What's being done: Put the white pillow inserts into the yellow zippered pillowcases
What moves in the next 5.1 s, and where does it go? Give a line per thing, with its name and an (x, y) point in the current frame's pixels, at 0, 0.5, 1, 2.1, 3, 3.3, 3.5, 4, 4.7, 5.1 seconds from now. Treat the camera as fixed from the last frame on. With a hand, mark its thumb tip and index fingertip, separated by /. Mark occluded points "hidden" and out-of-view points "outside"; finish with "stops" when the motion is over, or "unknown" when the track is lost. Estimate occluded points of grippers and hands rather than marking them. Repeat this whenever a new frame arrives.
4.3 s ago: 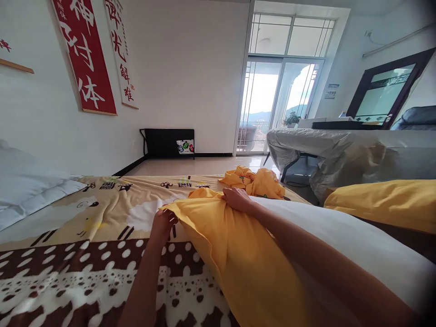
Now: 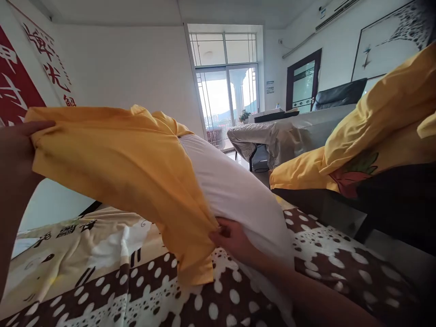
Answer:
yellow zippered pillowcase: (133, 168) (170, 260) (165, 298) (177, 269) (187, 276) (184, 277) (178, 276) (121, 213) (70, 259) (81, 247)
white pillow insert: (232, 200) (247, 212) (243, 224) (243, 224) (243, 224) (244, 228) (241, 231) (220, 210) (227, 234) (218, 219)
right hand: (208, 234)/(205, 228) (229, 233)/(232, 233) (171, 247)/(179, 248) (229, 234)/(235, 236) (198, 218)/(200, 217) (190, 208)/(194, 207) (192, 206)/(197, 210) (194, 171)/(204, 178) (172, 241)/(162, 209) (175, 234)/(163, 209)

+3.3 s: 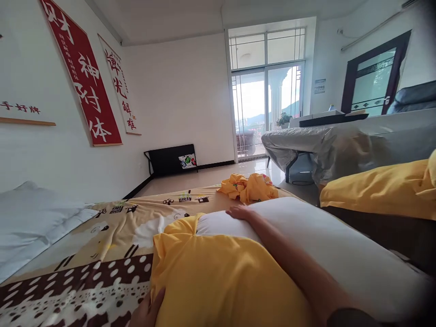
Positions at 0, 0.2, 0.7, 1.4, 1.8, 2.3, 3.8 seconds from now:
yellow zippered pillowcase: (218, 280) (213, 277) (172, 203) (142, 233) (148, 225) (181, 213) (192, 210)
white pillow insert: (300, 245) (295, 247) (290, 216) (337, 245) (310, 226) (301, 217) (326, 231)
left hand: (162, 287)/(161, 291) (161, 286)/(163, 288) (157, 242)/(160, 244) (188, 204)/(190, 201) (193, 190)/(193, 197) (242, 195)/(245, 193) (151, 198)/(164, 202)
right hand: (227, 210)/(230, 210) (229, 208)/(233, 213) (250, 172)/(255, 180) (227, 239)/(217, 205) (227, 232)/(215, 205) (230, 201)/(227, 201) (242, 164)/(245, 173)

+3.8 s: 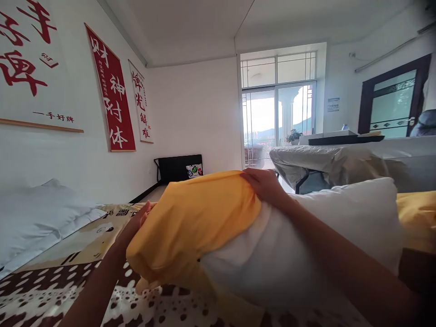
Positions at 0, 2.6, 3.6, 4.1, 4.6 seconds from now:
yellow zippered pillowcase: (191, 218) (180, 233) (160, 242) (165, 238) (167, 246)
white pillow insert: (296, 245) (292, 256) (288, 246) (283, 242) (271, 240)
left hand: (156, 203)/(166, 208) (143, 216)/(139, 220) (118, 218)/(122, 224) unknown
right hand: (240, 179)/(243, 188) (198, 193)/(198, 196) (191, 194)/(198, 202) (195, 188)/(195, 193) (201, 187)/(207, 193)

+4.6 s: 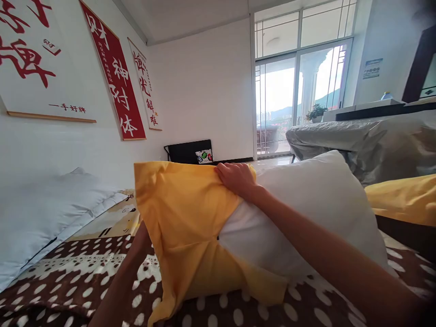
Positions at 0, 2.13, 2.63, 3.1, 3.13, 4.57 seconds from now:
yellow zippered pillowcase: (187, 223) (181, 227) (185, 232) (188, 236) (189, 237) (189, 229)
white pillow insert: (293, 218) (301, 218) (302, 221) (308, 216) (310, 216) (300, 221)
right hand: (216, 168)/(222, 174) (181, 222)/(182, 228) (194, 223)/(193, 228) (191, 192)/(200, 202) (191, 191)/(200, 202) (201, 183)/(208, 190)

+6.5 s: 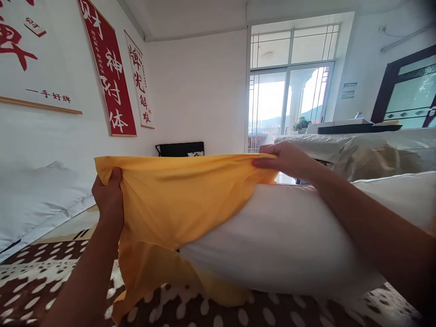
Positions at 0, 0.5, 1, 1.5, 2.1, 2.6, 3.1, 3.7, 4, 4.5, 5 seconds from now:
yellow zippered pillowcase: (177, 204) (176, 211) (160, 220) (170, 215) (176, 215) (171, 217) (177, 214) (185, 212) (191, 213) (183, 206) (180, 207)
white pillow insert: (283, 236) (275, 233) (292, 244) (287, 236) (276, 231) (265, 226) (259, 227) (266, 236) (278, 231) (285, 229) (277, 225)
right hand: (250, 162)/(264, 167) (249, 176)/(249, 160) (246, 213)/(250, 177) (242, 189)/(240, 175) (234, 195)/(232, 174) (230, 177)/(229, 177) (243, 177)/(239, 171) (249, 187)/(237, 186) (232, 210)/(234, 216) (230, 223)/(234, 228) (220, 216)/(223, 220)

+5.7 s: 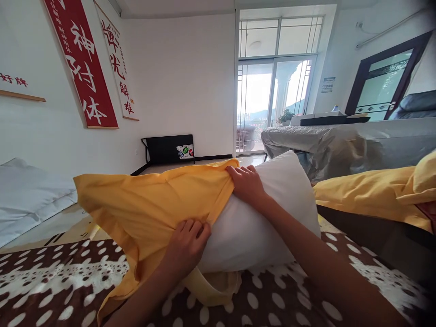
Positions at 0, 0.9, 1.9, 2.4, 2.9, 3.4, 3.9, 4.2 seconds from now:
yellow zippered pillowcase: (160, 209) (127, 233) (174, 155) (196, 213) (198, 194) (195, 190) stops
white pillow insert: (255, 218) (256, 205) (310, 187) (241, 275) (229, 255) (210, 240) stops
left hand: (204, 237)/(207, 231) (254, 277)/(252, 277) (192, 220)/(188, 201) (169, 251)/(173, 259) (178, 239)/(178, 232) (183, 216)/(186, 210) (197, 215)/(205, 203) (187, 213)/(194, 207)
right hand: (232, 180)/(228, 172) (197, 181)/(194, 181) (208, 160)/(205, 157) unknown

